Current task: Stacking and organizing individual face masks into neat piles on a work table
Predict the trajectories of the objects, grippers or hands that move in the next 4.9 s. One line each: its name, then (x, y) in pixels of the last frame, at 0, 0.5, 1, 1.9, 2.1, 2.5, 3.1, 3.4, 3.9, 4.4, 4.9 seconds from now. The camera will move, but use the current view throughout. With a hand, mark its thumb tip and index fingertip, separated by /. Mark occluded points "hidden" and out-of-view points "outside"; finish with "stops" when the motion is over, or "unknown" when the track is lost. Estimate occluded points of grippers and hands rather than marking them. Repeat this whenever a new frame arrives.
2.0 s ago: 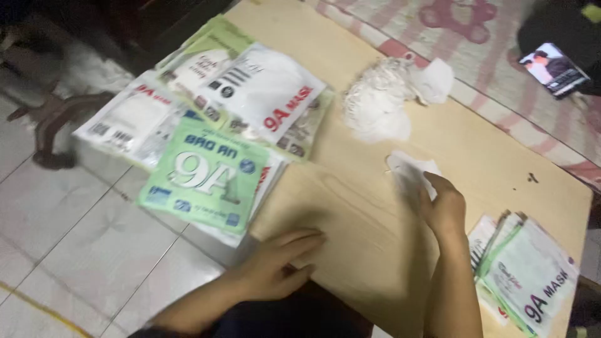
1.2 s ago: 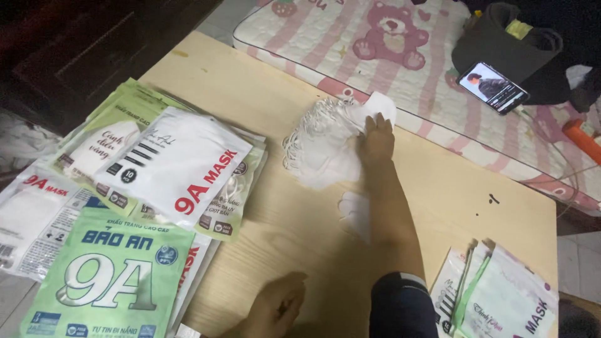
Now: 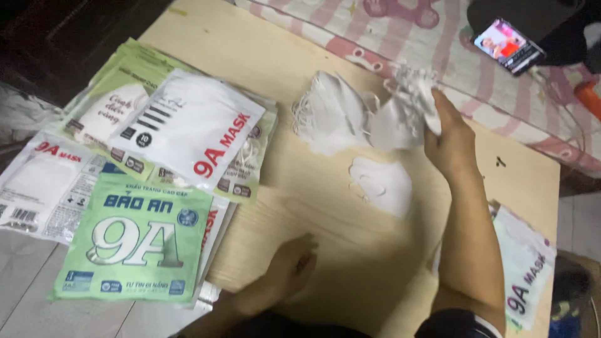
loose bunch of white face masks: (406, 111) (370, 210) (371, 217) stops
neat stack of white face masks: (382, 185) hidden hidden (327, 309) (316, 281) (311, 289) (309, 274) (320, 281) (320, 293) (316, 285) (328, 305)
white folded face mask: hidden (332, 195) (332, 195) (332, 195) (332, 195) (323, 174) (383, 269) (327, 290) (326, 307) outside (331, 319)
left hand: (314, 257)/(317, 247) (315, 265)/(317, 257) (307, 257)/(310, 248) (329, 297)/(342, 283) (306, 265)/(318, 261) (301, 270)/(313, 257) (295, 260)/(307, 252) (300, 256)/(313, 266) (304, 267)/(319, 271) (309, 269)/(320, 273) (317, 283)/(330, 293)
right hand: (433, 131)/(435, 93) (356, 235)/(350, 206) (418, 230)/(435, 216) (345, 292)/(348, 284) (354, 260)/(357, 252) (338, 159)/(353, 139) (406, 241)/(406, 233) (364, 271)/(364, 269) (373, 299)/(362, 276) (371, 324)/(373, 310) (351, 298)/(351, 292)

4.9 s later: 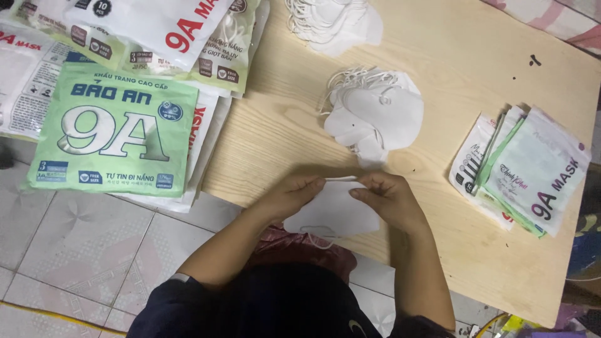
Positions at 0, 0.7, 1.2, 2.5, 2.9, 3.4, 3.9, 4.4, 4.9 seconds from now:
loose bunch of white face masks: (374, 113) (374, 113) (373, 109) (370, 93) stops
neat stack of white face masks: (331, 207) (329, 208) (325, 205) (322, 221) (326, 213) (326, 212) (324, 211) (330, 206) (328, 206)
white folded face mask: (332, 208) (330, 208) (325, 205) (323, 222) (327, 213) (326, 212) (324, 211) hidden hidden
white folded face mask: hidden hidden hidden (359, 141) (359, 141) (361, 140) (388, 137) (330, 210) (328, 206)
left hand: (318, 180)/(332, 190) (327, 174)/(340, 174) (315, 179)/(329, 178) (321, 184)/(336, 186) (328, 175)/(343, 174) (325, 173)/(341, 172) (321, 179)/(335, 177) (314, 178)/(330, 179) (315, 176)/(330, 179)
right hand: (353, 194)/(353, 188) (353, 186)/(354, 176) (407, 141)/(401, 114) (380, 120)/(391, 105) (369, 137)/(391, 121) (372, 138)/(395, 117) (431, 131)/(439, 131) (350, 186)/(355, 179) (345, 179)/(350, 175)

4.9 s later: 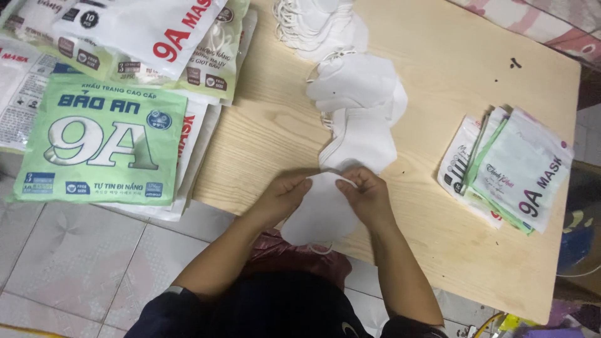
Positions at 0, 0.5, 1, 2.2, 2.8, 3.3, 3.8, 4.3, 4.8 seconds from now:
white folded face mask: (360, 141) (360, 141) (353, 145) (325, 208) (321, 208) (321, 209) (320, 211) (320, 211) (308, 212)
white folded face mask: hidden hidden hidden (353, 144) (353, 144) (353, 144) (353, 146) (371, 153) (384, 198)
right hand: (337, 183)/(342, 178) (369, 148)/(388, 128) (372, 145)/(388, 130) (340, 188)/(346, 186) (359, 148)/(373, 141) (364, 144)/(384, 125) (366, 144)/(384, 127) (394, 139)/(407, 133) (420, 164)/(437, 152)

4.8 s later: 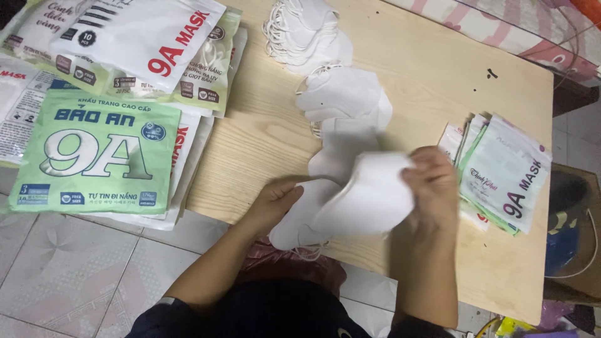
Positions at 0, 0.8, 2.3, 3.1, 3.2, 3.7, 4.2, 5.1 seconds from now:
neat stack of white face masks: (304, 214) (314, 210) (313, 216) (316, 210) (316, 210) (316, 213) stops
white folded face mask: (368, 195) (315, 209) (318, 219) hidden hidden hidden hidden hidden
white folded face mask: hidden (347, 146) (341, 153) (317, 210) (317, 210) (316, 213) stops
left hand: (299, 186)/(312, 186) (290, 184)/(301, 192) (298, 189)/(309, 185) (302, 185)/(313, 181) (302, 187)/(311, 183) (301, 185)/(311, 180) (302, 188)/(311, 182) (301, 191)/(310, 186)
right hand: (405, 168)/(421, 156) (331, 187)/(335, 176) (352, 156)/(366, 136) (331, 187)/(336, 190) (330, 188)/(336, 191) (352, 163)/(353, 161) (355, 154)/(379, 130) (355, 152)/(366, 138)

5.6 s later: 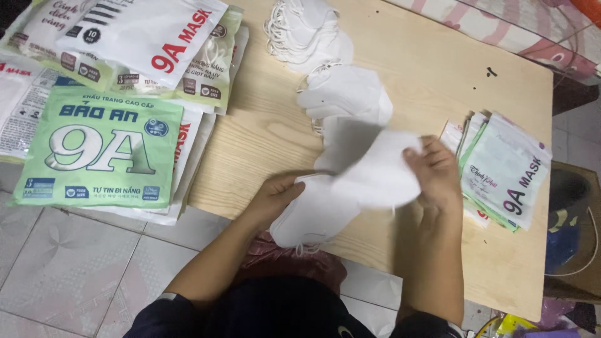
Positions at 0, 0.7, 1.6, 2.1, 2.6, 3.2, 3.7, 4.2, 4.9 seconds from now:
neat stack of white face masks: (314, 211) (314, 210) (315, 212) (315, 211) (314, 210) (313, 210) (308, 203) (307, 205) (300, 197)
white folded face mask: (378, 174) (313, 208) (316, 211) (316, 211) hidden hidden hidden hidden hidden
white folded face mask: hidden (350, 143) (343, 148) (389, 142) (314, 210) (313, 210) (308, 203) (307, 205) (298, 195)
white folded face mask: hidden hidden hidden hidden (343, 90) (343, 90) (343, 90) (334, 84) (361, 193)
left hand: (300, 185)/(310, 182) (302, 184)/(311, 180) (301, 185)/(310, 180) (302, 186)/(311, 183) (300, 181)/(311, 179) (305, 183)/(312, 178) (290, 179)/(297, 170) (291, 181)/(299, 169) (293, 172)/(301, 167)
right hand: (409, 151)/(413, 146) (332, 185)/(334, 187) (357, 145)/(374, 131) (426, 135)/(430, 131) (333, 183)/(337, 182) (331, 183)/(334, 185) (373, 90)/(374, 91) (361, 89)/(366, 68) (381, 169)/(380, 160)

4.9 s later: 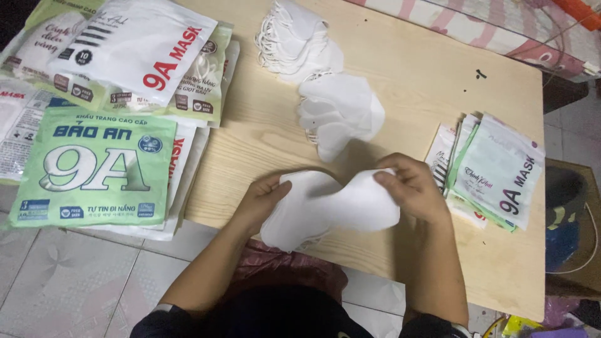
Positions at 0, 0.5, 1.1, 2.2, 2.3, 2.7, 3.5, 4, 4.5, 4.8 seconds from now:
neat stack of white face masks: (299, 208) (310, 213) (309, 214) (302, 212) (306, 212) stops
white folded face mask: (359, 204) (313, 213) (309, 213) hidden hidden hidden hidden hidden hidden hidden
white folded face mask: hidden (336, 95) (335, 92) (341, 210) (331, 221) (311, 209) (309, 212) (310, 212) hidden hidden
white folded face mask: hidden hidden hidden hidden hidden (334, 96) (336, 96) (345, 95) (329, 212) (315, 214)
left hand: (291, 184)/(298, 178) (299, 189)/(305, 181) (296, 189)/(301, 183) (298, 187)/(304, 181) (303, 185)/(308, 180) (298, 185)/(304, 180) (300, 189)/(306, 182) stops
right hand: (378, 178)/(376, 170) (321, 187)/(320, 183) (355, 122)/(351, 106) (351, 190)/(347, 175) (331, 192)/(324, 181) (318, 185)/(316, 169) (363, 123)/(359, 109) (378, 91)/(376, 90) (328, 185)/(322, 173) (317, 190)/(317, 179)

